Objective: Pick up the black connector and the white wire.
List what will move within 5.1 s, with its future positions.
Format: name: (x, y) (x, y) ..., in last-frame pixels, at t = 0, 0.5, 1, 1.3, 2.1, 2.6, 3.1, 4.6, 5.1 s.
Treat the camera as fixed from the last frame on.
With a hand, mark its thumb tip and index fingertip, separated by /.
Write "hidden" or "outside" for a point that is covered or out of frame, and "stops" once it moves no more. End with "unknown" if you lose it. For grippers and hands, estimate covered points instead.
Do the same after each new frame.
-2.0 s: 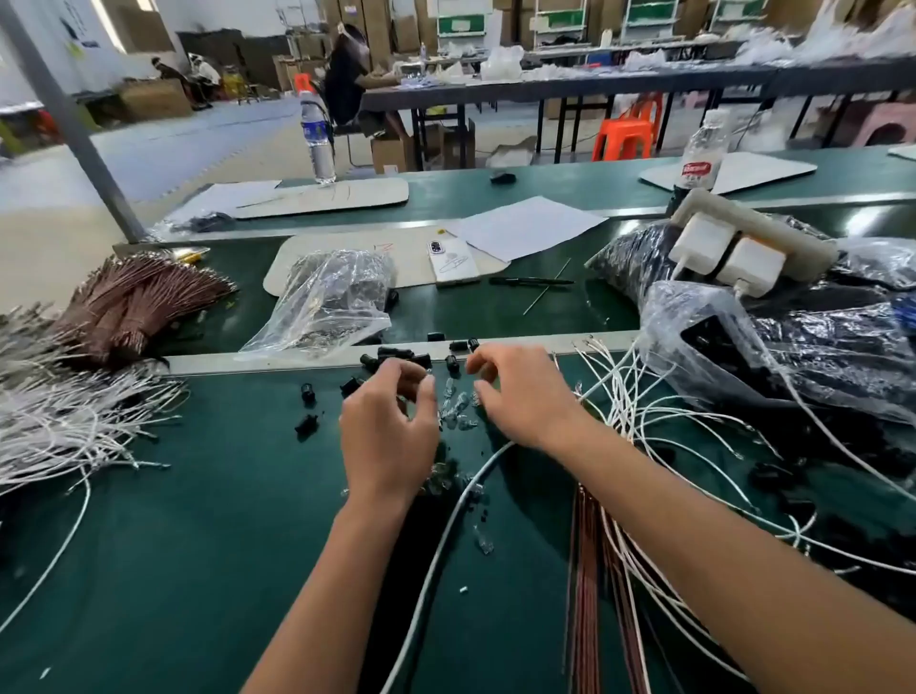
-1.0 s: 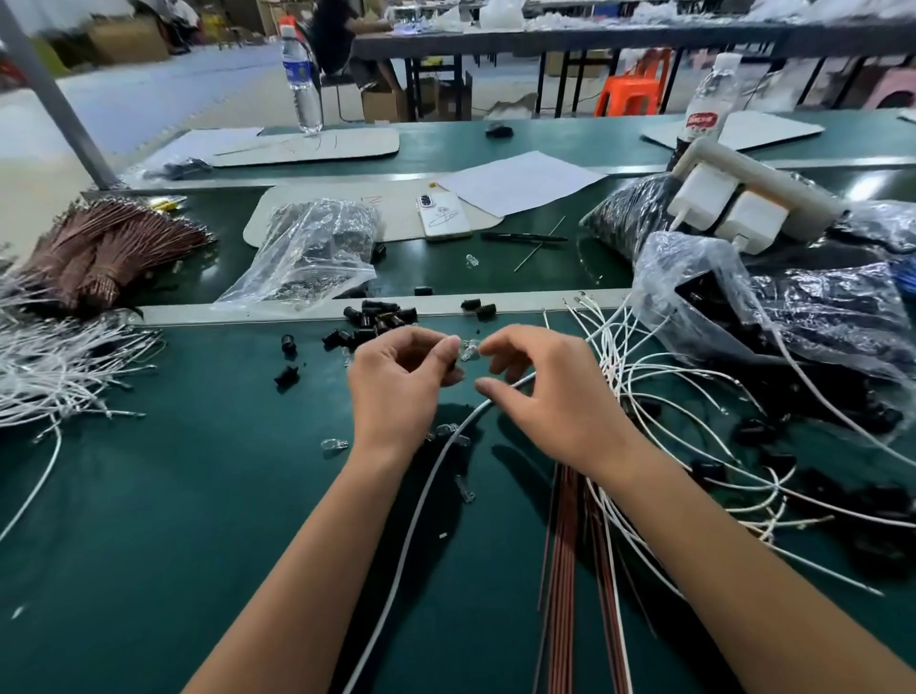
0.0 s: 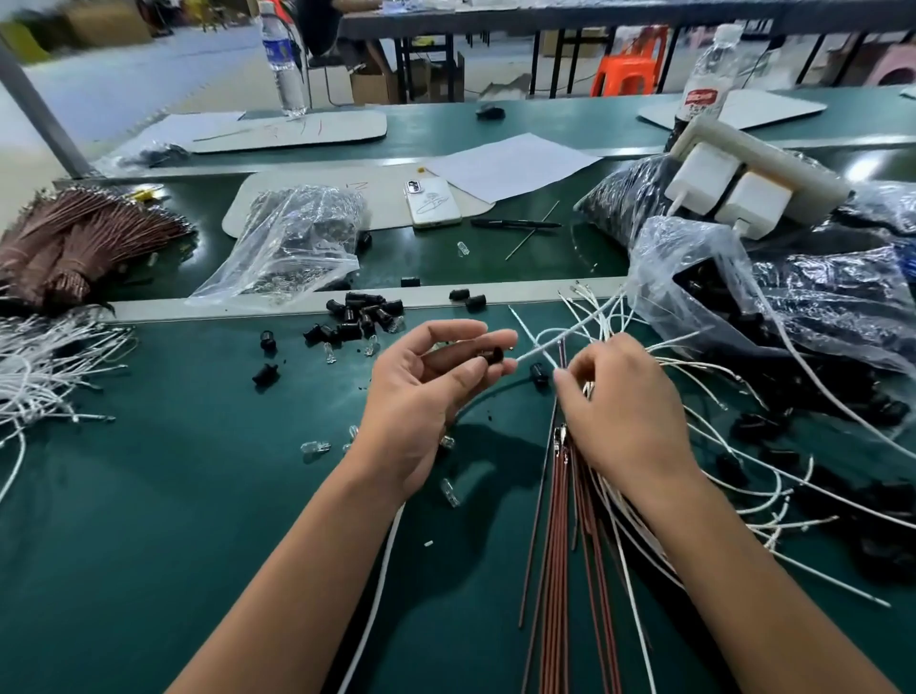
black connector: (492, 355) (504, 368) (487, 393) (477, 408) (470, 398) (466, 392) (462, 356) (466, 349) (459, 353)
white wire: (620, 544) (590, 513) (536, 526) (527, 395) (570, 256) (738, 322) (774, 324) (776, 332) (783, 329)
left hand: (479, 367)/(482, 339) (518, 379)/(506, 355) (532, 391)/(525, 422) (526, 406)/(507, 424) (463, 328)/(463, 377) (521, 370)/(507, 406) (448, 357)/(457, 335) (458, 337)/(461, 342) (462, 365)/(455, 344)
right hand: (560, 364)/(570, 384) (581, 345)/(576, 329) (537, 366)/(562, 343) (595, 314)/(630, 289) (624, 299)/(645, 304) (527, 360)/(522, 373) (568, 340)/(564, 334) (532, 338)/(538, 334) (539, 341)/(546, 330)

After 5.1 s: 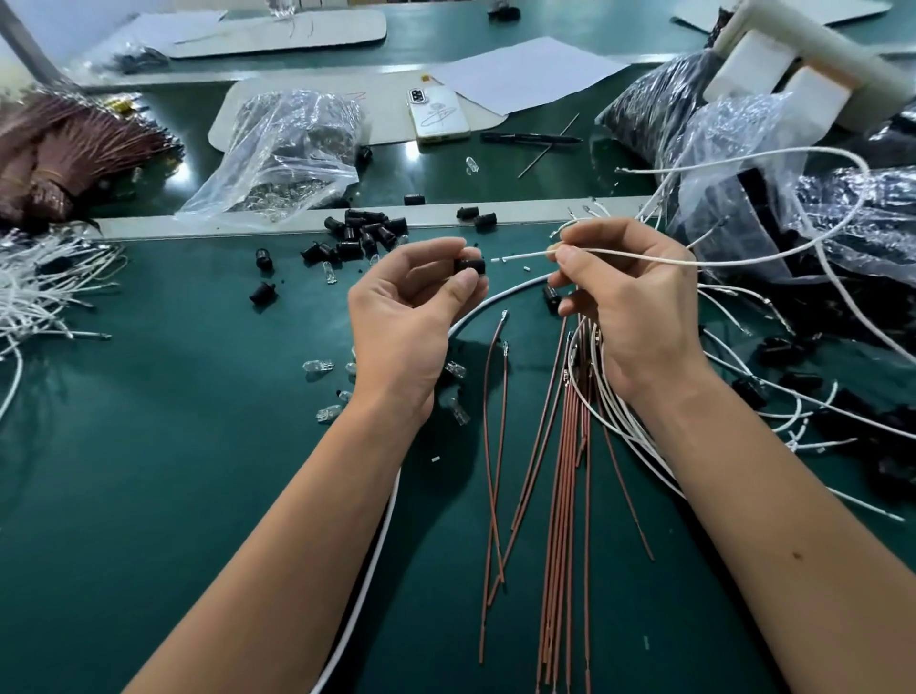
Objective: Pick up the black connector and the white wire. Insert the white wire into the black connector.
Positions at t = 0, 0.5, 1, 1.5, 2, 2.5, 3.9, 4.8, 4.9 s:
black connector: (469, 266) (486, 266) (486, 263) (507, 274) (514, 282) (479, 245) (435, 227) (527, 275) (528, 276)
white wire: (837, 229) (837, 230) (831, 237) (804, 256) (613, 143) (492, 133) (463, 440) (485, 493) (487, 493)
left hand: (471, 281)/(465, 258) (488, 288)/(482, 267) (492, 284)/(465, 255) (511, 294)/(485, 267) (525, 297)/(511, 264) (493, 264)/(481, 254) (445, 239)/(447, 236) (533, 304)/(528, 269) (532, 307)/(531, 269)
right hand: (556, 255)/(564, 242) (552, 255)/(562, 250) (545, 261)/(556, 254) (525, 269)/(534, 266) (516, 266)/(518, 249) (484, 333)/(492, 347) (450, 443)/(442, 479) (549, 253)/(535, 252) (546, 258)/(537, 254)

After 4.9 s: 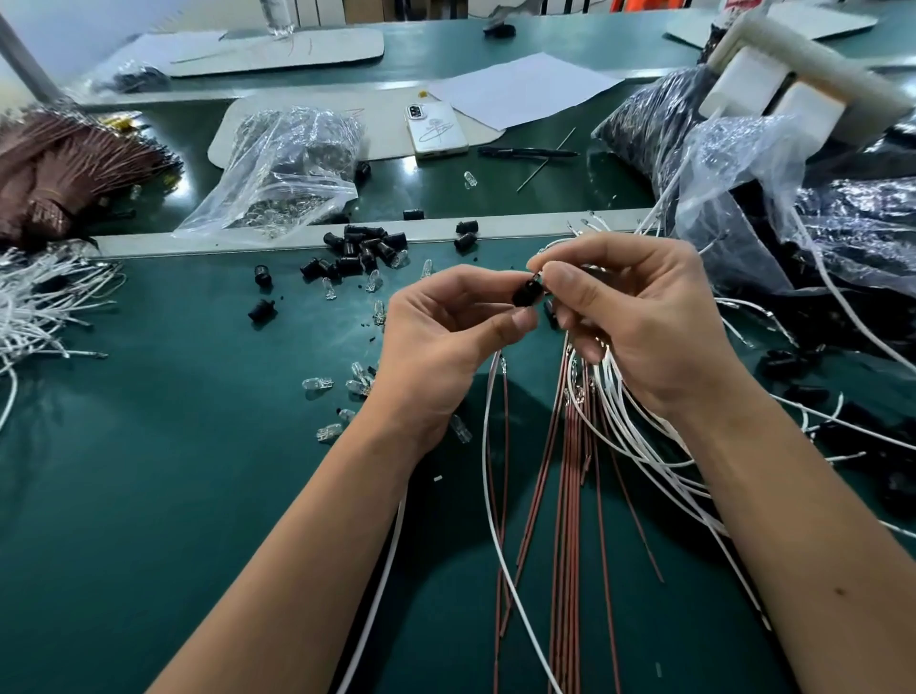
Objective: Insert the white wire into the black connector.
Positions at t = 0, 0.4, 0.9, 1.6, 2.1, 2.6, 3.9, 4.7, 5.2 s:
black connector: (528, 292) (522, 295) (504, 283) (496, 275) (496, 275) (486, 258) (493, 267) (497, 257) (502, 254)
white wire: (490, 515) (489, 517) (491, 515) (492, 501) (531, 501) (550, 490) (572, 491) (525, 486) (511, 485)
left hand: (533, 323)/(531, 285) (538, 326)/(515, 296) (531, 310)/(497, 286) (521, 299)/(486, 280) (523, 305)/(493, 279) (507, 280)/(490, 265) (485, 270)/(503, 254) (501, 284)/(504, 253) (500, 282)/(508, 246)
right hand: (546, 274)/(537, 270) (531, 275)/(526, 280) (527, 276)/(514, 296) (481, 322)/(481, 330) (494, 313)/(491, 325) (496, 297)/(496, 311) (507, 293)/(507, 311) (499, 306)/(496, 310) (504, 307)/(504, 302)

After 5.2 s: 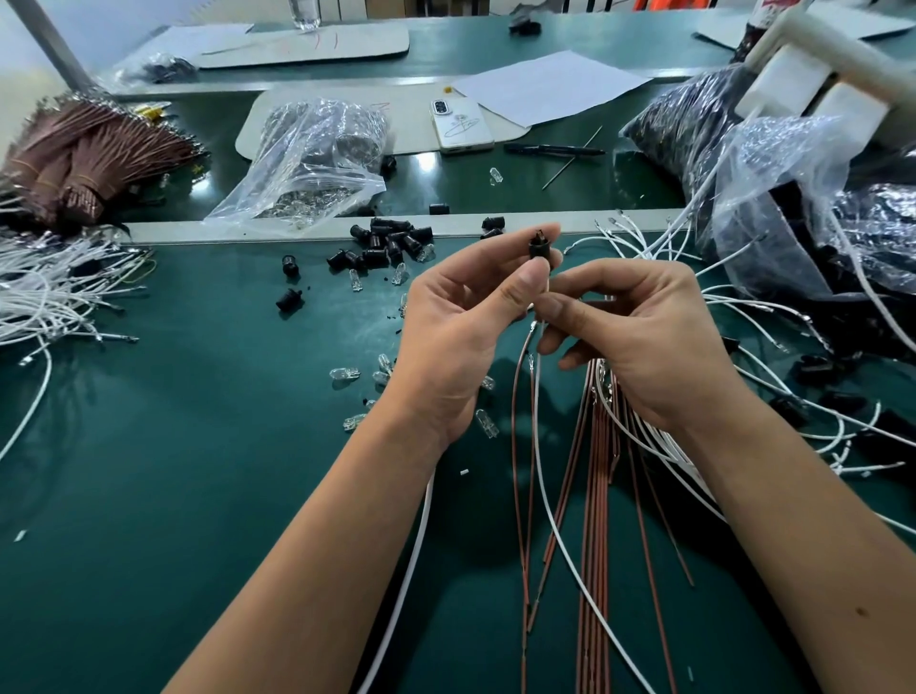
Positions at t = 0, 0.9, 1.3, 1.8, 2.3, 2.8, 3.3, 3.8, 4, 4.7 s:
black connector: (540, 248) (529, 258) (540, 255) (539, 261) (540, 260) (514, 250) (529, 268) (541, 277) (541, 278) (550, 277)
white wire: (541, 479) (545, 493) (546, 485) (538, 486) (536, 485) (553, 481) (543, 493) stops
left hand: (536, 276)/(545, 240) (518, 275)/(533, 255) (535, 277)/(541, 247) (554, 292)/(547, 254) (553, 293)/(548, 255) (530, 278)/(530, 249) (543, 298)/(534, 261) (551, 307)/(545, 274) (553, 310)/(547, 276) (569, 306)/(563, 269)
right hand: (539, 301)/(538, 296) (547, 289)/(531, 296) (546, 293)/(532, 286) (541, 292)/(526, 280) (536, 292)/(522, 286) (532, 303)/(532, 306) (532, 319)/(530, 325) (537, 306)/(531, 303) (531, 308)/(528, 310) (548, 301)/(549, 281)

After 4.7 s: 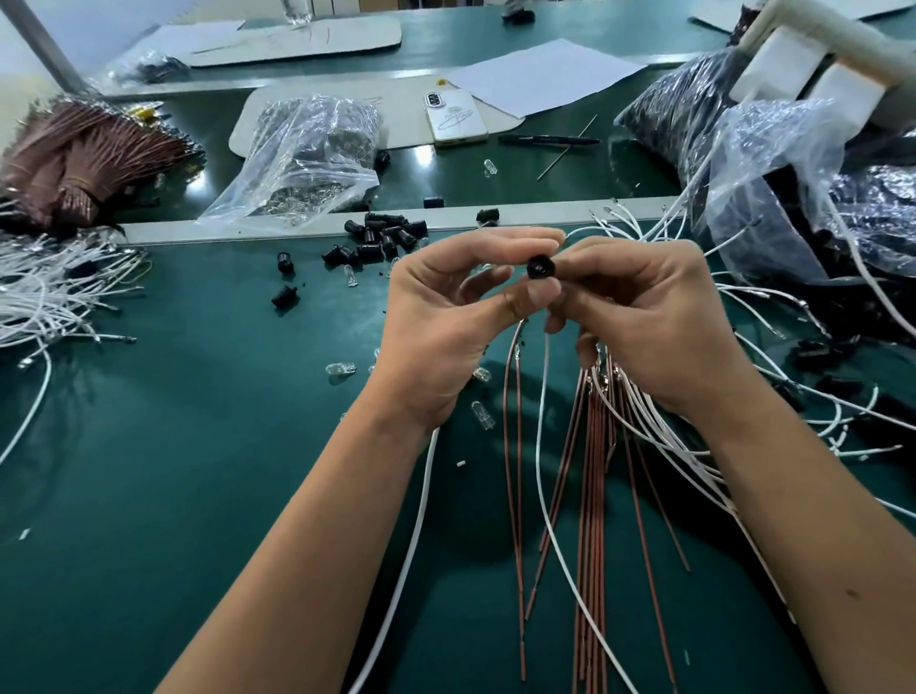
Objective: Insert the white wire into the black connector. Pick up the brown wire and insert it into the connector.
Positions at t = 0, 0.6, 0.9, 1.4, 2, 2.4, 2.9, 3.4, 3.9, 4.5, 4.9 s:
black connector: (540, 268) (546, 261) (526, 261) (536, 261) (542, 262) (544, 267) (538, 266) (502, 258) (510, 262) (578, 301) (520, 248)
white wire: (540, 486) (537, 480) (557, 479) (545, 482) (529, 482) (517, 480) (517, 480) (547, 481) (513, 479) (533, 499) (506, 476)
brown wire: hidden hidden hidden hidden hidden hidden (587, 429) (587, 429) (620, 389) (628, 247) (527, 272)
left hand: (559, 296)/(553, 259) (551, 296)/(554, 263) (551, 289)/(545, 267) (549, 289)/(541, 262) (555, 294)/(543, 258) (555, 304)/(554, 264) (551, 300)/(545, 266) (529, 275)/(499, 262) (520, 271)/(506, 276) (592, 326)/(576, 316) (529, 266)/(539, 261)
right hand: (539, 292)/(539, 271) (541, 292)/(546, 302) (538, 294)/(536, 304) (544, 295)/(540, 291) (543, 292)/(534, 285) (541, 291)/(532, 280) (537, 297)/(531, 292) (573, 293)/(615, 314) (618, 294)/(622, 305) (678, 184)/(675, 180) (531, 311)/(524, 321)

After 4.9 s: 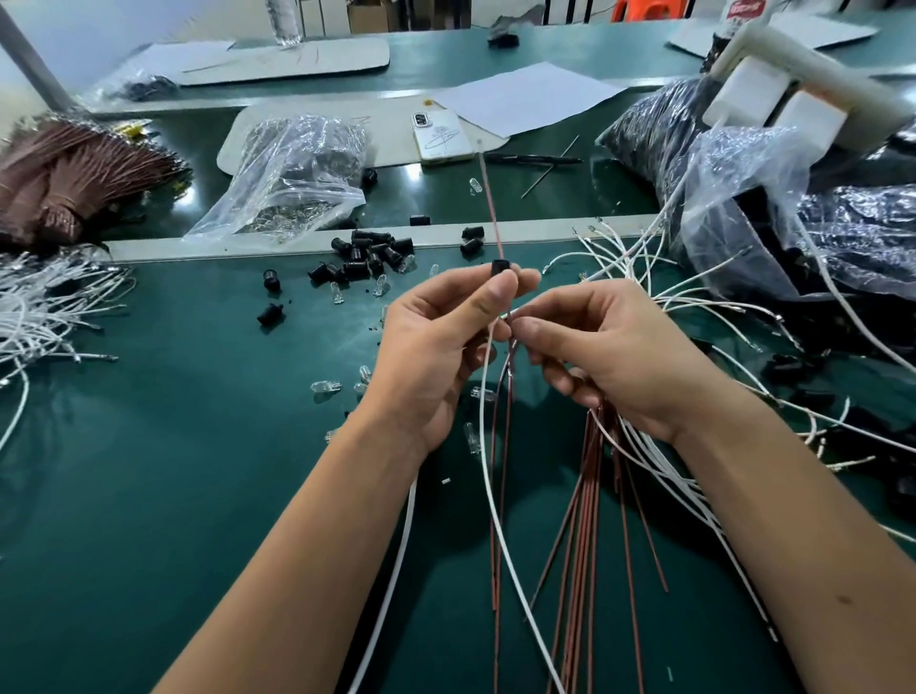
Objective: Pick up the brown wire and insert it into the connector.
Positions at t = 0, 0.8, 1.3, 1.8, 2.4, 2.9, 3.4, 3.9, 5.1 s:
black connector: (501, 268) (523, 305) (517, 306) (514, 308) (515, 308) (516, 305) (526, 307) (465, 263) (500, 278)
white wire: (490, 494) (517, 507) (530, 512) (531, 510) (531, 511) (528, 510) (517, 512) (534, 474) (513, 495)
brown wire: (505, 293) (673, 190) (688, 213) (675, 218) (669, 219) (681, 228) (669, 215) (502, 319) (484, 359)
left hand: (510, 285)/(520, 280) (546, 332)/(527, 302) (545, 329)/(520, 300) (542, 329)/(519, 301) (545, 327)/(522, 302) (545, 326)/(525, 303) (546, 328)/(533, 307) (485, 284)/(494, 267) (526, 296)/(507, 279)
right hand: (514, 328)/(507, 338) (598, 234)/(601, 254) (610, 231)/(607, 251) (593, 240)/(593, 257) (579, 248)/(580, 265) (557, 264)/(559, 286) (567, 246)/(563, 259) (573, 236)/(523, 311) (483, 379)/(485, 401)

